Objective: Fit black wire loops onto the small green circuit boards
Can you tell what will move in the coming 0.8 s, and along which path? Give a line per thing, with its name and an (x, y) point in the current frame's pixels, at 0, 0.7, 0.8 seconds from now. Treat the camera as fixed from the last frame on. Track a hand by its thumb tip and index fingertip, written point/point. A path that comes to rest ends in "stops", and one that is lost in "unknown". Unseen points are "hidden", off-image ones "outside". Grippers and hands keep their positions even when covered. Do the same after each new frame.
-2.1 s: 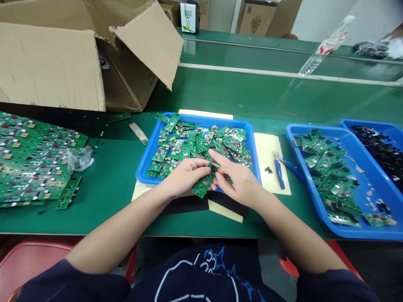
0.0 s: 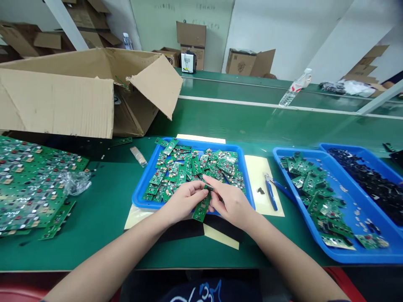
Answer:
small green circuit board: (202, 206) (164, 171) (155, 169)
thin black flexible strip: (210, 189) (194, 168) (192, 159)
left hand: (214, 192)/(213, 196) (168, 157)/(169, 158) (159, 154)/(160, 157)
right hand: (214, 194)/(201, 177) (227, 177)/(222, 164) (229, 175)/(223, 165)

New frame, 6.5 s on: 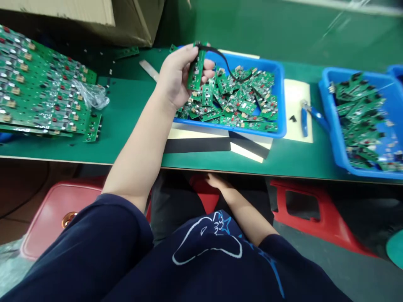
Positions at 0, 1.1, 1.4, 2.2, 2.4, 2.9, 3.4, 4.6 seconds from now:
small green circuit board: (196, 69) (203, 86) (212, 96) (222, 103) (222, 104) (224, 100) (227, 92) hidden
thin black flexible strip: (225, 60) (234, 74) (238, 87) (241, 93) (241, 93) (243, 97) hidden hidden
left hand: (197, 51)/(206, 51) (215, 67)/(217, 70) (227, 79)/(232, 83) (236, 90)/(244, 92) (238, 88)/(243, 97) (240, 96)/(242, 89) (240, 88)/(243, 83) unknown

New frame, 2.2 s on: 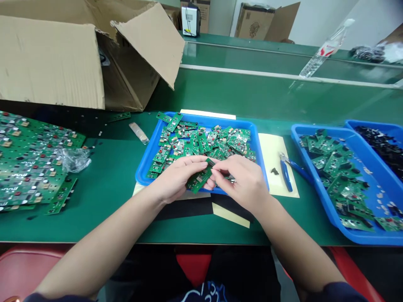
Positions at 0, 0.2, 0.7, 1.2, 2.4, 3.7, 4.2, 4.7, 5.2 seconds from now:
small green circuit board: (200, 178) (200, 181) (203, 170) (206, 164) hidden (266, 102) (251, 97) hidden hidden
thin black flexible strip: (217, 168) (218, 168) (222, 168) hidden hidden (353, 66) (376, 41) hidden hidden
left hand: (213, 166)/(221, 166) (215, 164)/(220, 173) (217, 169)/(222, 158) (217, 165)/(221, 153) unknown
right hand: (217, 170)/(214, 176) (216, 173)/(212, 176) (222, 170)/(221, 175) (251, 141)/(250, 147) unknown

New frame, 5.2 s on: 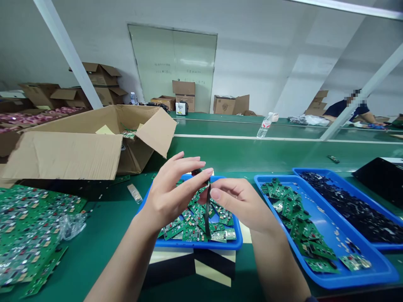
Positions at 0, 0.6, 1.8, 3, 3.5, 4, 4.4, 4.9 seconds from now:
small green circuit board: (199, 175) (201, 180) (206, 186) (207, 181) (200, 178) (191, 179) (198, 179) (203, 188)
thin black flexible strip: (207, 210) (225, 223) (219, 176) (219, 173) (216, 170) (198, 205) (211, 216) (242, 227)
left hand: (199, 185)/(213, 175) (205, 191)/(208, 170) (209, 177)/(219, 176) (206, 189)/(220, 173) (203, 182)/(213, 169) (192, 186)/(203, 171) (196, 186)/(210, 174) (206, 201)/(214, 178)
right hand: (208, 191)/(204, 204) (210, 191)/(217, 205) (223, 176)/(220, 178) (221, 181)/(219, 181) (215, 180)/(209, 183) (271, 174)/(257, 173) (206, 191)/(206, 204) (206, 195)/(212, 208)

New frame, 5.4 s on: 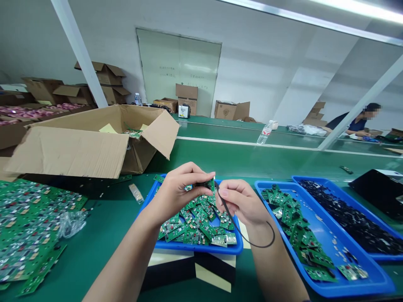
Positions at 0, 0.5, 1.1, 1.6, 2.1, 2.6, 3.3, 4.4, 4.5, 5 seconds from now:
small green circuit board: (210, 186) (209, 188) (208, 194) (253, 172) (276, 195) hidden hidden hidden hidden hidden
thin black flexible strip: (248, 241) (240, 234) (246, 147) (257, 143) (283, 171) (224, 148) (213, 162) (229, 175) (236, 182) (226, 195)
small green circuit board: hidden hidden hidden hidden (212, 194) (214, 178) (174, 162) (202, 184) (200, 183) (209, 194)
left hand: (212, 193)/(220, 177) (216, 195)/(224, 183) (215, 178)/(219, 185) (207, 180)/(206, 174) (211, 205)/(217, 198) (206, 179)/(213, 184) (177, 157)/(181, 158) (214, 180)/(217, 167) (209, 177)/(215, 166) (214, 187)/(228, 187)
right hand: (216, 192)/(222, 207) (214, 192)/(223, 206) (228, 183)/(245, 153) (257, 165)/(265, 149) (277, 181)/(289, 173) (222, 171)/(227, 155) (229, 172)/(226, 166) (239, 172)/(236, 173) (243, 175)/(240, 175) (220, 191)/(217, 198)

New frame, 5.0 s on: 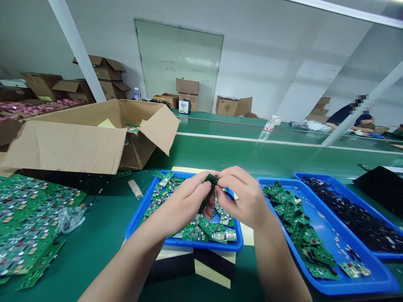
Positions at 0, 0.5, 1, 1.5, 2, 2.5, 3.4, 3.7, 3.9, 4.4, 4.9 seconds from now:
thin black flexible strip: (225, 192) (227, 192) (222, 184) (219, 177) (219, 180) (216, 179) (217, 177) (231, 178) (222, 176) (239, 176) (262, 179)
small green circuit board: (208, 191) (209, 193) (210, 191) (207, 187) (206, 187) (204, 187) (207, 186) (212, 186) (215, 189) (218, 175) (218, 175)
left hand: (213, 184)/(228, 184) (214, 183)/(232, 187) (218, 180)/(231, 184) (212, 173)/(220, 165) (208, 172)/(219, 165) (206, 173)/(217, 164) (212, 172)/(221, 171) (218, 174)/(212, 191) (222, 181)/(217, 198) (214, 183)/(226, 163) (216, 186)/(226, 164)
right hand: (219, 188)/(216, 195) (222, 186)/(219, 196) (221, 184)/(219, 192) (223, 183)/(219, 186) (224, 184)/(222, 192) (220, 183)/(218, 192) (223, 180)/(220, 190) (228, 175)/(222, 175) (228, 175)/(219, 174) (232, 180)/(227, 173) (238, 178)/(232, 175)

